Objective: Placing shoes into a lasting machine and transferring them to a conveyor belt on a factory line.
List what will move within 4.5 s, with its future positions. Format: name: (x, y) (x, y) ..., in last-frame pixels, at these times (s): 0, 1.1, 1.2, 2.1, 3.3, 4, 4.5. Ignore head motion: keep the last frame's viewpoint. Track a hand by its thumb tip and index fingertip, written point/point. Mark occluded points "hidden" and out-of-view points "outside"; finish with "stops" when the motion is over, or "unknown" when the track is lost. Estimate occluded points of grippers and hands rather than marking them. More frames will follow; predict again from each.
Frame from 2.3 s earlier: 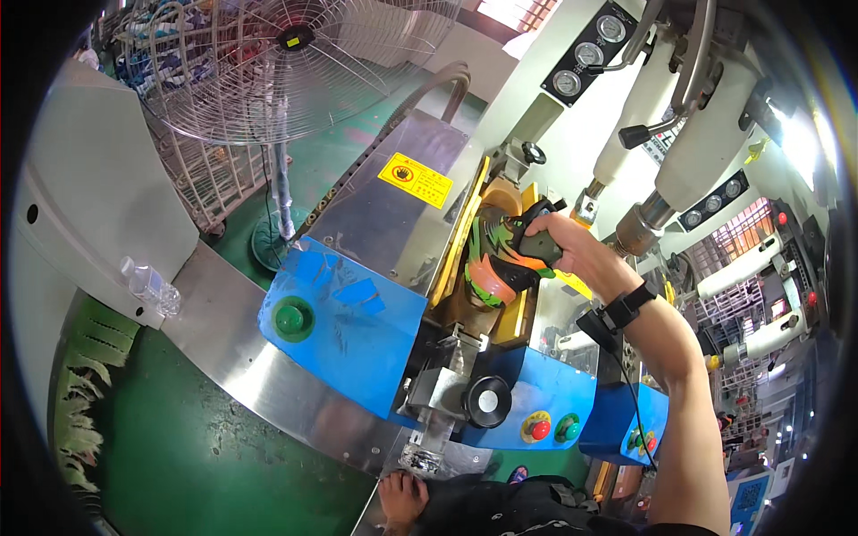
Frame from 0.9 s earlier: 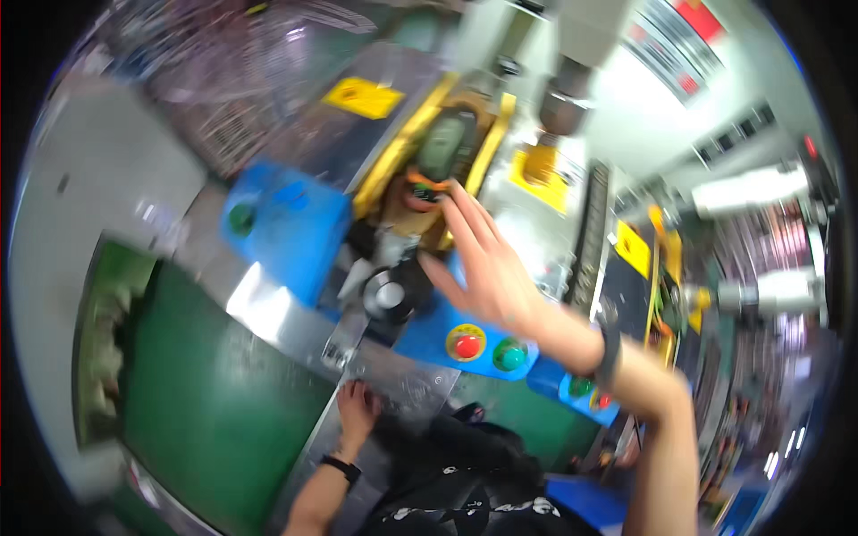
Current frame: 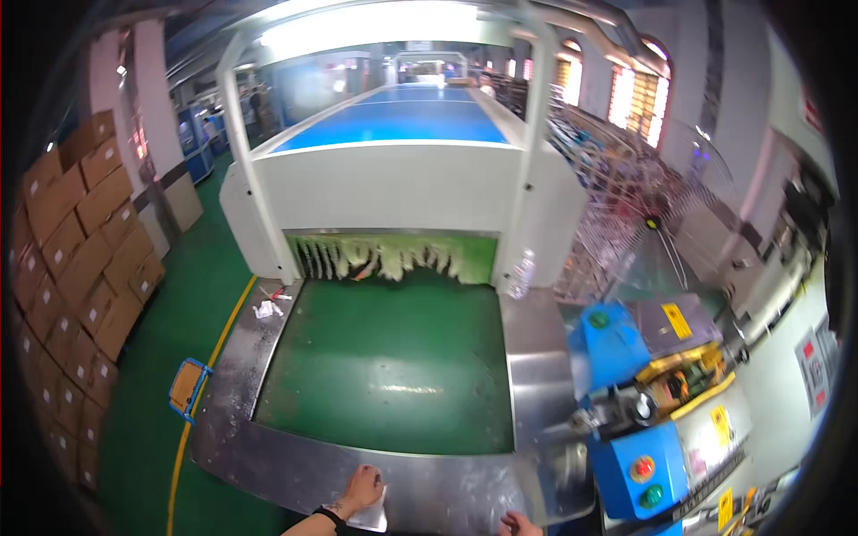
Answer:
black, green and orange sneaker: (365, 271) (347, 292) (359, 317) (490, 493) hidden hidden hidden
left hand: (378, 484)/(376, 477) (333, 380)/(324, 367) (336, 381)/(327, 369) (441, 469)/(482, 453) unknown
right hand: (501, 527)/(509, 511) (370, 302)/(386, 300) (383, 331)/(405, 332) outside/(506, 510) unknown

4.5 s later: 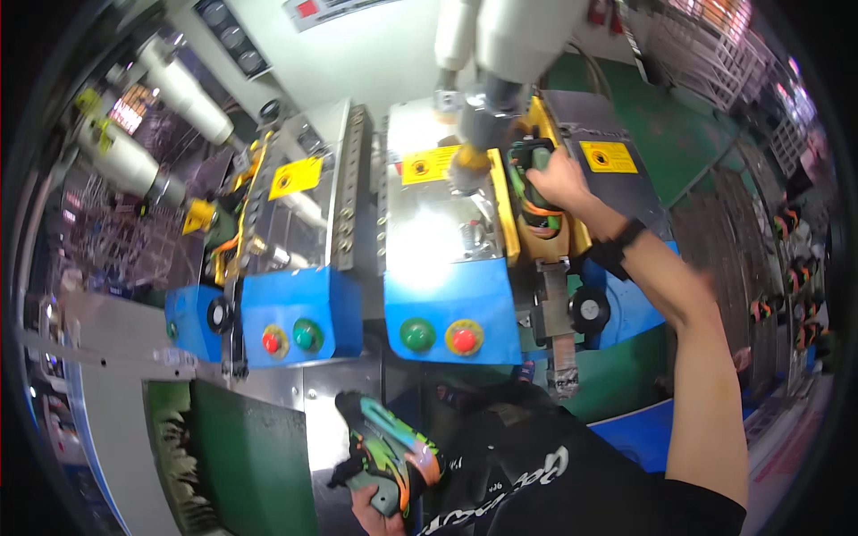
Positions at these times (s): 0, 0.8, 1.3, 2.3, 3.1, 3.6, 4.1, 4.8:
black, green and orange sneaker: (386, 456) (350, 496) (338, 493) outside outside hidden hidden hidden
left hand: (375, 489)/(368, 474) (366, 508)/(347, 499) (358, 486)/(336, 487) outside (327, 509)/(315, 503) (281, 515)/(269, 516) (276, 520)/(265, 518) (267, 518)/(291, 506)
right hand: (541, 175)/(553, 154) (393, 442)/(383, 433) (386, 465)/(383, 456) (333, 498)/(328, 492) (307, 484)/(308, 482) (238, 481)/(229, 475) (178, 415)/(175, 421) outside

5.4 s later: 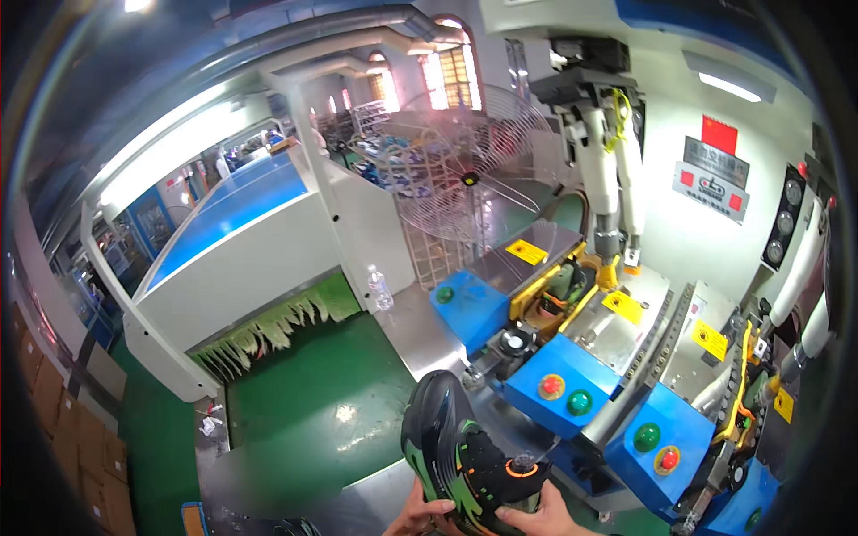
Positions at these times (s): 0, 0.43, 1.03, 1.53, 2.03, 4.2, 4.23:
black, green and orange sneaker: (563, 288) (563, 288) (534, 252) (388, 401) (440, 437) (294, 531) (294, 532)
black, green and orange sneaker: (469, 458) (552, 403) (593, 390) (591, 318) (591, 322) hidden hidden
left hand: (450, 503)/(454, 461) (524, 331)/(510, 297) (512, 267)/(518, 250) (352, 418)/(355, 419) (430, 451)/(417, 439) outside outside
right hand: (500, 509)/(513, 470) (572, 454)/(584, 429) (594, 390)/(600, 381) (583, 273)/(585, 274) (571, 289)/(585, 292) outside/(324, 535) outside/(324, 534)

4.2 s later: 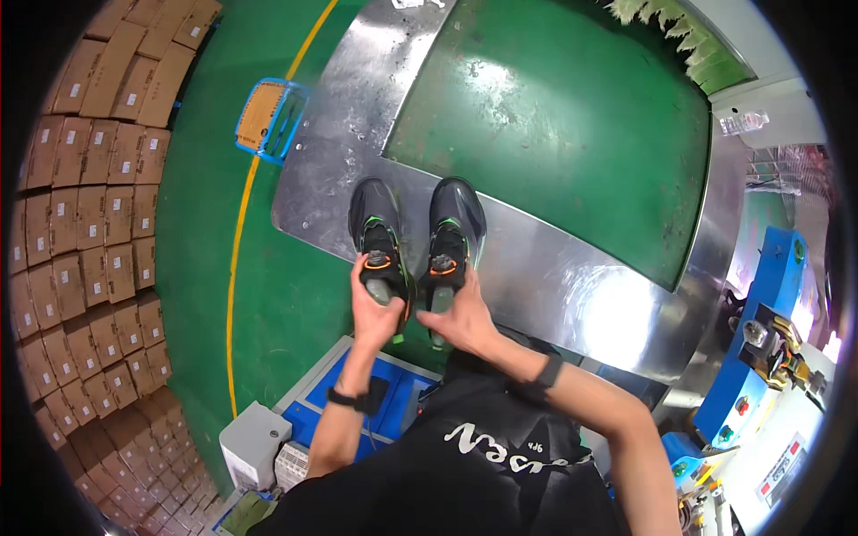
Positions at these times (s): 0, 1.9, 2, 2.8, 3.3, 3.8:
black, green and orange sneaker: (452, 248) outside outside hidden hidden hidden
black, green and orange sneaker: (379, 252) outside outside hidden hidden hidden
left hand: (385, 294)/(354, 251) outside outside (495, 119)/(485, 96) (474, 130)/(464, 106) (476, 119)/(469, 92)
right hand: (427, 312)/(473, 262) outside outside (643, 212)/(640, 199) outside outside

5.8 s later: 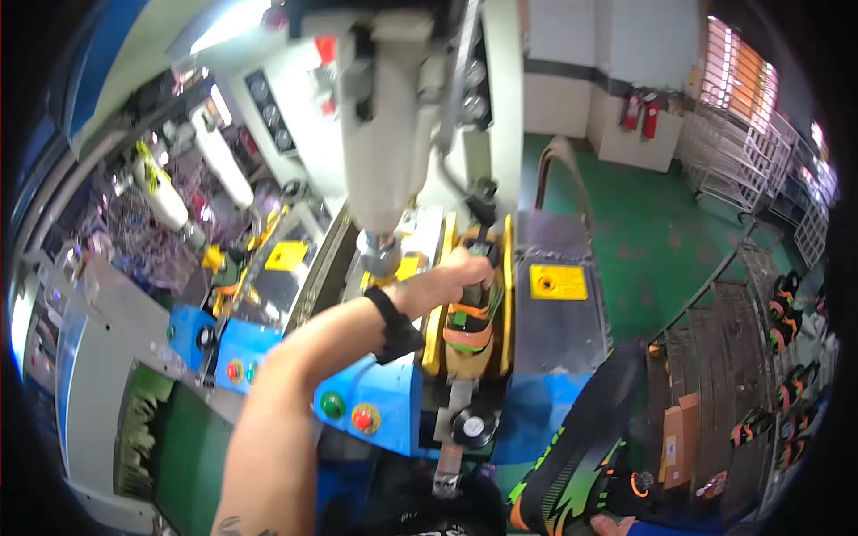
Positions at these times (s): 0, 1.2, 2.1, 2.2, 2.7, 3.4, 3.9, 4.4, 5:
black, green and orange sneaker: (590, 456) (292, 494) (245, 516) (245, 507) (243, 500) stops
black, green and orange sneaker: (472, 297) (382, 312) hidden hidden hidden hidden hidden hidden (291, 364)
black, green and orange sneaker: hidden hidden hidden hidden hidden (161, 443) (188, 488) (179, 512) (188, 483)
left hand: (475, 283)/(474, 277) (283, 521)/(277, 501) (270, 533)/(253, 527) (269, 513)/(251, 506) (228, 515)/(219, 511) (220, 527)/(212, 524) (208, 516)/(211, 518) (189, 532)/(200, 521) (213, 502)/(217, 477)
right hand: (605, 486)/(603, 461) (453, 286)/(469, 259) (280, 516)/(279, 509) (276, 507)/(277, 504) (195, 468)/(195, 466) (162, 435)/(164, 429) (197, 473)/(220, 473) (171, 487)/(163, 458) (230, 505)/(228, 473)

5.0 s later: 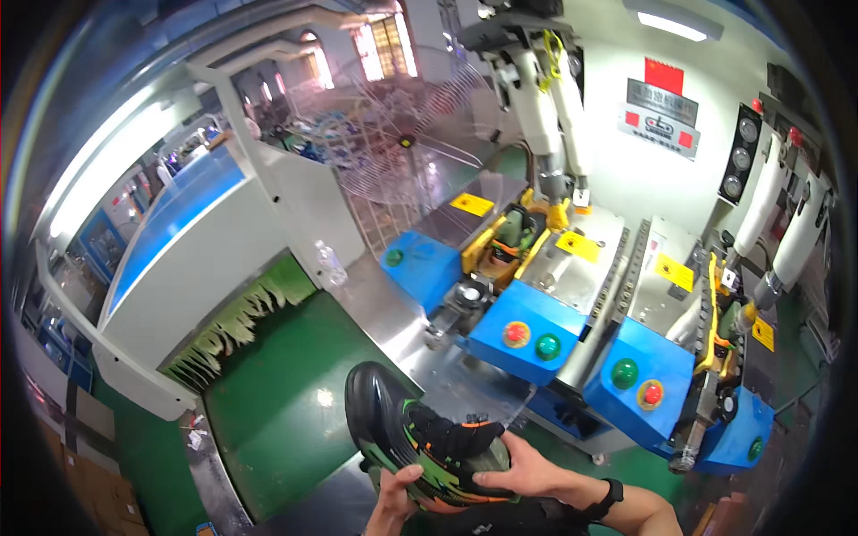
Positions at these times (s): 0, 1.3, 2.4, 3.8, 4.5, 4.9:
black, green and orange sneaker: (387, 457) (387, 457) (387, 457) (387, 457) (408, 484) hidden
black, green and orange sneaker: (511, 234) (356, 365) (423, 413) (325, 496) (338, 484) outside
black, green and orange sneaker: (422, 442) (519, 223) (515, 236) (496, 243) hidden hidden
left hand: (418, 467)/(425, 434) (320, 390)/(326, 385) (416, 430)/(421, 427) (351, 519)/(325, 505) (313, 504)/(318, 479) outside
right hand: (474, 478)/(472, 436) (542, 224)/(545, 224) (519, 240)/(530, 236) (469, 457)/(472, 433) (412, 502)/(430, 475) unknown

